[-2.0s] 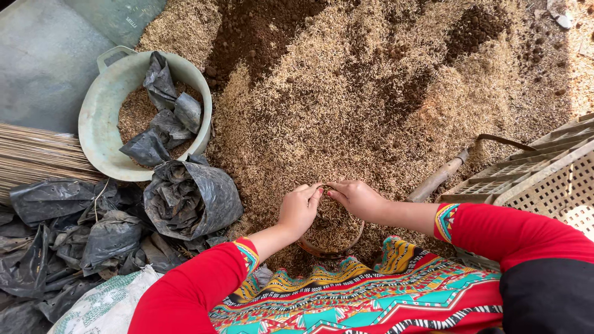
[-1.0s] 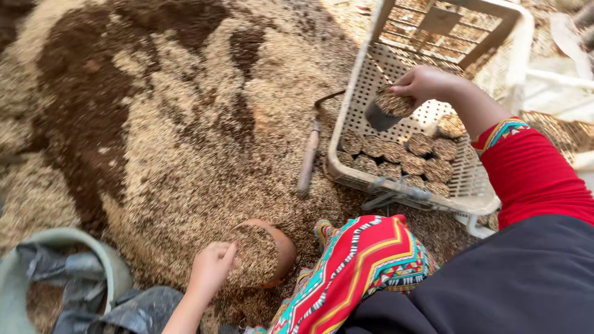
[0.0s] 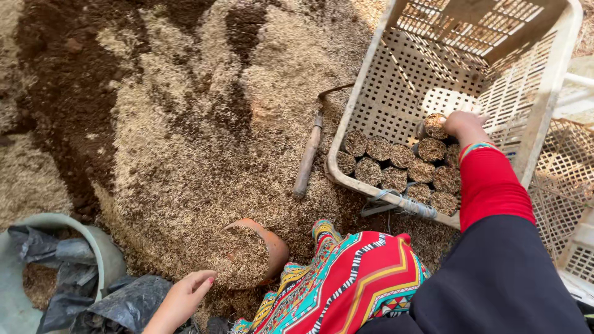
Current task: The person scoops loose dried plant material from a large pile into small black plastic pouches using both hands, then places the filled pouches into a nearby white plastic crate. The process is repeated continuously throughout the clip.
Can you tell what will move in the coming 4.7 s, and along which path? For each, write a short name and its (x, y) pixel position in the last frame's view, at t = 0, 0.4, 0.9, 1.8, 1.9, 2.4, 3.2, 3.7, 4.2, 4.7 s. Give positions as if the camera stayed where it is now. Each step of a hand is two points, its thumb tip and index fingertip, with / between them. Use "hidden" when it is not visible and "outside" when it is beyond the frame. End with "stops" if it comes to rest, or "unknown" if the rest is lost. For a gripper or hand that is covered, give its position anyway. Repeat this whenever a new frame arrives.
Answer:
small black plastic pouch: hidden hidden hidden (87, 330) (82, 333) (155, 275) (175, 246) (177, 238) (174, 245) (178, 238)
left hand: (210, 282)/(214, 275) (141, 306)/(142, 299) outside (82, 328)/(84, 323) (79, 333)/(80, 328) (129, 279)/(133, 271) (171, 252)/(173, 250) (174, 247)/(169, 245) (168, 256)/(153, 247) (170, 255)/(155, 244)
right hand: (442, 119)/(454, 118) (382, 101)/(378, 93) (207, 271)/(195, 272) (216, 297)/(217, 293) (219, 294)/(219, 291) (173, 283)/(165, 267) (180, 242)/(181, 233) (189, 238)/(192, 236) (186, 238)/(192, 232) (195, 224)/(191, 216)

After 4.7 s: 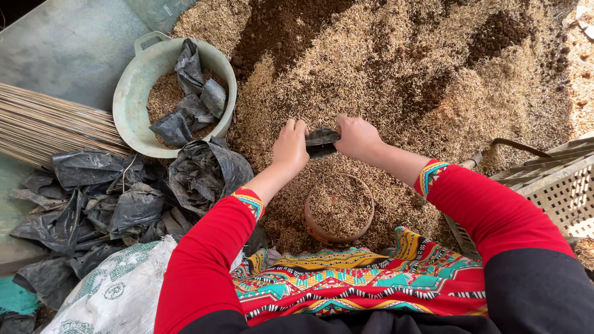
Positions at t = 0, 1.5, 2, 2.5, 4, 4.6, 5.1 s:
small black plastic pouch: (321, 142) (320, 155) (321, 157) (322, 159) (320, 157) (327, 157) (329, 161)
left hand: (303, 150)/(303, 132) (308, 158)/(320, 142) (308, 159)/(314, 150) (306, 159)/(319, 145) (317, 160)/(320, 151) (311, 159)/(319, 148) (311, 164)/(325, 149)
right hand: (341, 143)/(344, 133) (372, 142)/(368, 131) (359, 172)/(358, 148) (356, 123)/(367, 113) (329, 158)/(323, 140) (367, 136)/(377, 124) (353, 166)/(355, 152)

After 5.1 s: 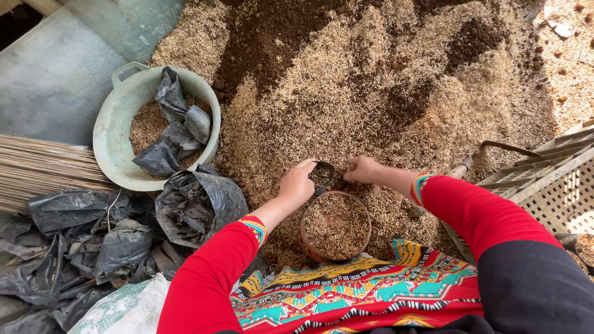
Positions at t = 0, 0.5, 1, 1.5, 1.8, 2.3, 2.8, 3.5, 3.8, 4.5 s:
left hand: (304, 180)/(316, 164) (305, 181)/(308, 171) (301, 175)/(307, 163) (307, 173)/(314, 160) (304, 174)/(315, 162) (305, 176)/(308, 160) (310, 184)/(312, 175) (305, 178)/(299, 187) (306, 177)/(304, 185) (304, 177)/(296, 179)
right hand: (346, 179)/(346, 165) (321, 173)/(319, 154) (333, 155)/(321, 150) (354, 178)/(355, 154) (352, 181)/(347, 169) (327, 177)/(314, 167) (358, 162)/(360, 151) (321, 172)/(314, 160) (324, 180)/(310, 173) (346, 183)/(341, 172)

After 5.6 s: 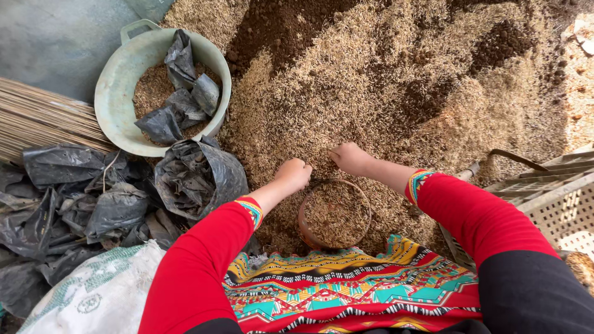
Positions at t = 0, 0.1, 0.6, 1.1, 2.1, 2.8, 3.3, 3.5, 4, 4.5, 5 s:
small black plastic pouch: (318, 173) (320, 171) (329, 208) (327, 220) (332, 210) (332, 212) (329, 225) (331, 219) (331, 220) (328, 218) (333, 228)
left hand: (309, 166)/(307, 180) (310, 166)/(308, 181) (317, 205)/(318, 220) (319, 210)/(316, 223) (324, 202)/(312, 204) (322, 215)/(316, 226) (318, 212)/(320, 223) (318, 214)/(320, 224) (319, 212)/(320, 223) (321, 212)/(321, 223) (324, 219)/(324, 235)
right hand: (328, 154)/(338, 164) (330, 154)/(338, 162) (336, 192)/(338, 188) (335, 220)/(321, 208) (362, 189)/(372, 179) (348, 194)/(340, 187) (347, 225)/(328, 211) (351, 215)/(331, 208) (338, 224)/(329, 218) (350, 224)/(330, 213) (354, 230)/(336, 221)

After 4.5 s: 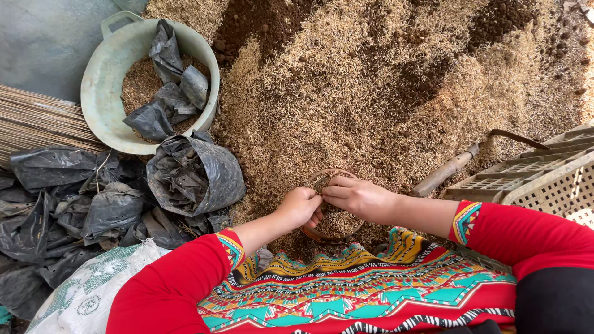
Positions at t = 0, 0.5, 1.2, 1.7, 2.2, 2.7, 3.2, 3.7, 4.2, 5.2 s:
small black plastic pouch: (327, 202) (332, 212) (333, 210) (330, 189) (336, 204) (334, 213) (329, 190) (352, 185) outside (530, 215)
left hand: (320, 197)/(321, 208) (323, 204)/(323, 220) (324, 205)/(327, 218) (326, 184)/(313, 196) (325, 201)/(313, 220) (325, 206)/(323, 226) (328, 191)/(312, 201) (344, 169)/(328, 188) (361, 183)/(362, 186) (309, 186)/(313, 191)
right hand: (349, 208)/(327, 198) (352, 214)/(334, 206) (348, 217)/(336, 209) (335, 185)/(334, 176) (338, 193)/(335, 186) (346, 205)/(327, 203) (334, 190)/(335, 181) (354, 170)/(354, 171) outside (539, 209)/(541, 205)

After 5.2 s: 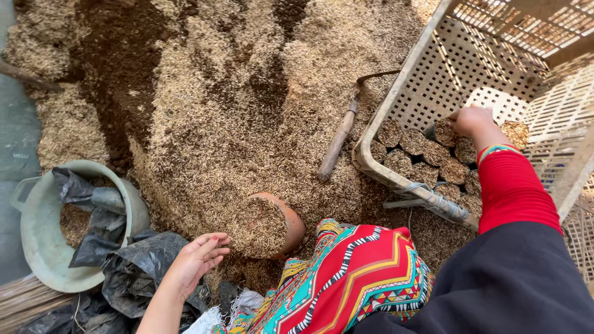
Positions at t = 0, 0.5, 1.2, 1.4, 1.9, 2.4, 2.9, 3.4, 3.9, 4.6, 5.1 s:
small black plastic pouch: (227, 295) (227, 295) (227, 295) (229, 274) (224, 254) (210, 218) (206, 205) (208, 203) (209, 201) (228, 209) (226, 215)
left hand: (213, 238)/(224, 237) (153, 255)/(165, 250) (187, 277)/(187, 277) (209, 294)/(214, 273) (196, 261)/(195, 262) (182, 223)/(196, 226) (188, 232)/(183, 230) (189, 223)/(177, 217) (196, 218)/(187, 215) (190, 242)/(188, 231) (193, 238)/(191, 224)
right hand: (445, 125)/(446, 118) (449, 107)/(453, 101) (201, 276)/(189, 272) (201, 263)/(195, 257) (216, 249)/(216, 248) (200, 249)/(179, 238) (195, 223)/(193, 219) (193, 227)/(192, 216) (204, 223)/(192, 206) (220, 206)/(219, 205) (156, 177)/(159, 169)

